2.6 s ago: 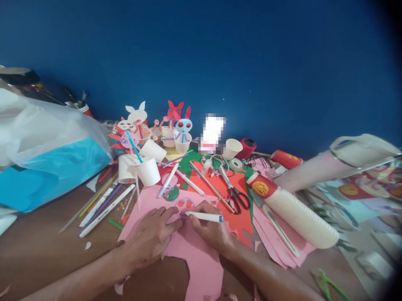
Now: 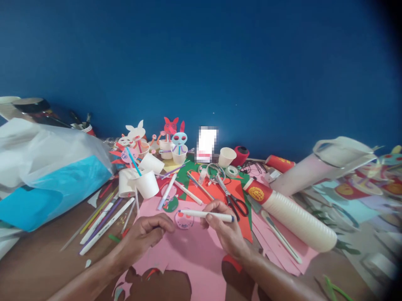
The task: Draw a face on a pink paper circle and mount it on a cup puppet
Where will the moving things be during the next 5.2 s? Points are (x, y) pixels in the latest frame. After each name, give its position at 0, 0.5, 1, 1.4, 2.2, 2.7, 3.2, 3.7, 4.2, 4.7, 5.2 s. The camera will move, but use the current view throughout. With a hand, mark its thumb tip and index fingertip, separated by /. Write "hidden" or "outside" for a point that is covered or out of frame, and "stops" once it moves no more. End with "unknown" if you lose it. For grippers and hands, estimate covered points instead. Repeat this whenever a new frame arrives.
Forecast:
white marker with blue end: (209, 216) (204, 217) (204, 220) (217, 212) (217, 221) (200, 233) (199, 232) (197, 231) (197, 227) (197, 227) (199, 233)
blue marker cap: hidden hidden hidden (164, 219) (165, 220) (167, 224) (168, 224) (170, 226) (170, 225) (170, 226) (173, 231)
left hand: (167, 230)/(172, 234) (162, 233)/(168, 240) (165, 216)/(169, 219) (162, 215)/(168, 213) (162, 216)/(168, 217) (165, 220)/(172, 220) (167, 221)/(172, 221) (169, 223)/(174, 222) (171, 225)/(177, 222) (171, 226)/(178, 223) (173, 229)/(181, 225)
right hand: (208, 215)/(206, 216) (204, 219)/(204, 220) (208, 216)/(204, 219) (220, 210)/(217, 210) (220, 225)/(219, 220) (202, 237)/(197, 231) (202, 236)/(197, 231) (198, 237)/(192, 231) (199, 231)/(195, 226) (198, 231)/(194, 227) (191, 239)/(189, 230)

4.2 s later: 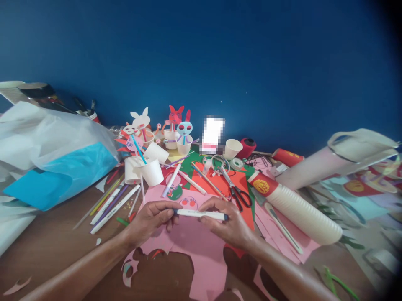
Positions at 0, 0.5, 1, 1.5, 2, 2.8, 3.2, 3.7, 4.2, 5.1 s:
white marker with blue end: (201, 215) (201, 215) (203, 220) (211, 205) (207, 207) (205, 207) (206, 206) (208, 206) (209, 207) (225, 188)
blue marker cap: (175, 212) (175, 213) (178, 217) (180, 221) (181, 225) (181, 225) (181, 225) (181, 224) (181, 224) (166, 195)
left hand: (175, 212)/(182, 209) (176, 213)/(182, 210) (178, 215)/(185, 212) (176, 220)/(186, 217) (179, 227)/(187, 223) (179, 226)/(188, 222) (180, 225)/(189, 222) (179, 225)/(187, 222) (179, 225)/(188, 222) (165, 196)/(168, 191)
right hand: (203, 219)/(199, 214) (202, 218)/(198, 214) (195, 225)/(193, 217) (201, 203)/(202, 207) (200, 206)/(200, 210) (198, 208)/(198, 210) (199, 205)/(199, 208) (201, 205)/(201, 209) (203, 205)/(204, 210) (225, 183)/(223, 188)

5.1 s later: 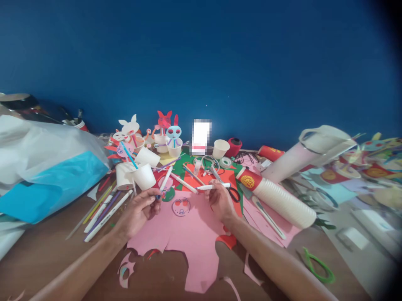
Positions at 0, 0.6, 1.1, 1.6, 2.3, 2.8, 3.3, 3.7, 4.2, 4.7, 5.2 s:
white marker with blue end: (214, 186) (210, 191) (212, 190) (205, 202) (202, 205) (202, 208) (186, 213) (136, 182) (133, 176) (149, 185) (148, 184)
blue marker cap: (158, 197) (160, 198) hidden hidden (179, 207) (181, 211) hidden hidden hidden hidden hidden
thin wooden pencil: (195, 176) (195, 176) (195, 176) (195, 176) (195, 176) (195, 176) (195, 176) (198, 180) (194, 179) (191, 177) (213, 179)
right hand: (213, 181)/(211, 186) (209, 189)/(202, 190) (210, 190)/(205, 190) (198, 201)/(196, 202) (194, 205)/(193, 207) (193, 209)/(192, 211) (185, 224)/(179, 215) (208, 188)/(210, 189) (212, 190)/(212, 193) (207, 189)/(207, 191) (213, 181)/(212, 184)

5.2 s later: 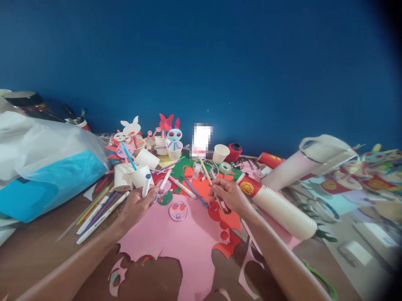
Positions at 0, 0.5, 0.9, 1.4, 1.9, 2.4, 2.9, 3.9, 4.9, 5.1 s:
white marker with blue end: (146, 186) (146, 186) (146, 185) (147, 185) (147, 186) (117, 178) (64, 175) (130, 185) (168, 218) (169, 217)
white marker with pink end: (182, 187) (182, 187) (182, 187) (182, 187) (182, 187) (182, 187) (182, 187) (190, 186) (196, 218) (196, 219)
thin wooden pencil: (212, 184) (235, 164) (231, 180) (228, 185) (233, 192) stops
left hand: (157, 189)/(160, 195) (157, 188)/(160, 193) (158, 188)/(160, 194) (158, 188)/(160, 195) (157, 188)/(160, 194) (136, 177)/(140, 181) (100, 172)/(106, 176) (146, 189)/(148, 191) (181, 228)/(175, 236) (182, 227)/(174, 235)
right hand: (212, 186)/(211, 189) (239, 176)/(239, 178) (240, 186)/(239, 191) (233, 185)/(236, 188) (226, 187)/(225, 190) (199, 200)/(203, 200) (208, 196)/(209, 200) (205, 192)/(205, 195) (179, 227)/(181, 223) (178, 229)/(181, 224)

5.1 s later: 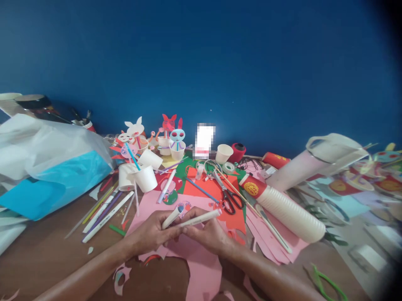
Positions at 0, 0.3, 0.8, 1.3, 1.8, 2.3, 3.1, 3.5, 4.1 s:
white marker with blue end: (172, 217) (172, 224) (171, 232) (176, 253) (177, 250) (168, 226) (157, 198) (167, 212) (165, 222)
white marker with pink end: (200, 219) (205, 225) (210, 236) (211, 251) (209, 251) (252, 204) (230, 195) (218, 198) (213, 199)
left hand: (185, 228)/(178, 235) (187, 236)/(181, 244) (186, 249)/(187, 260) (182, 273)/(170, 265) (186, 275)/(173, 270) unknown
right hand: (181, 229)/(184, 225) (186, 233)/(187, 233) (189, 247)/(189, 248) (182, 272)/(183, 266) (182, 269)/(184, 266) (227, 211)/(226, 221) (217, 193)/(216, 197) (204, 198)/(205, 199) (200, 198)/(202, 202)

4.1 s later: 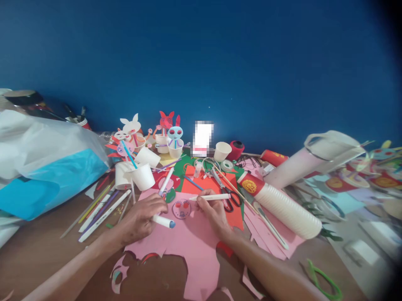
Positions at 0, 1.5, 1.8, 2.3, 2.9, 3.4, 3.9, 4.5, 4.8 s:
white marker with blue end: (163, 221) (168, 229) (170, 232) (171, 233) (173, 235) (173, 234) (173, 234) (171, 233) (167, 225)
white marker with pink end: (211, 197) (207, 198) (208, 200) (206, 207) (202, 210) (200, 211) (201, 211) (219, 190) (217, 194)
left hand: (157, 214)/(167, 217) (153, 223)/(179, 213) (152, 224)/(180, 213) (154, 223)/(181, 212) (156, 222)/(181, 214) (158, 223)/(180, 215) (158, 223)/(181, 215) (159, 222)/(179, 216) (160, 216)/(177, 210)
right hand: (198, 196)/(200, 200) (195, 198)/(198, 202) (197, 197)/(198, 204) (193, 207)/(195, 209) (189, 209)/(191, 213) (188, 210)/(189, 212) (189, 210)/(191, 213) (209, 187)/(208, 192) (205, 191)/(205, 194)

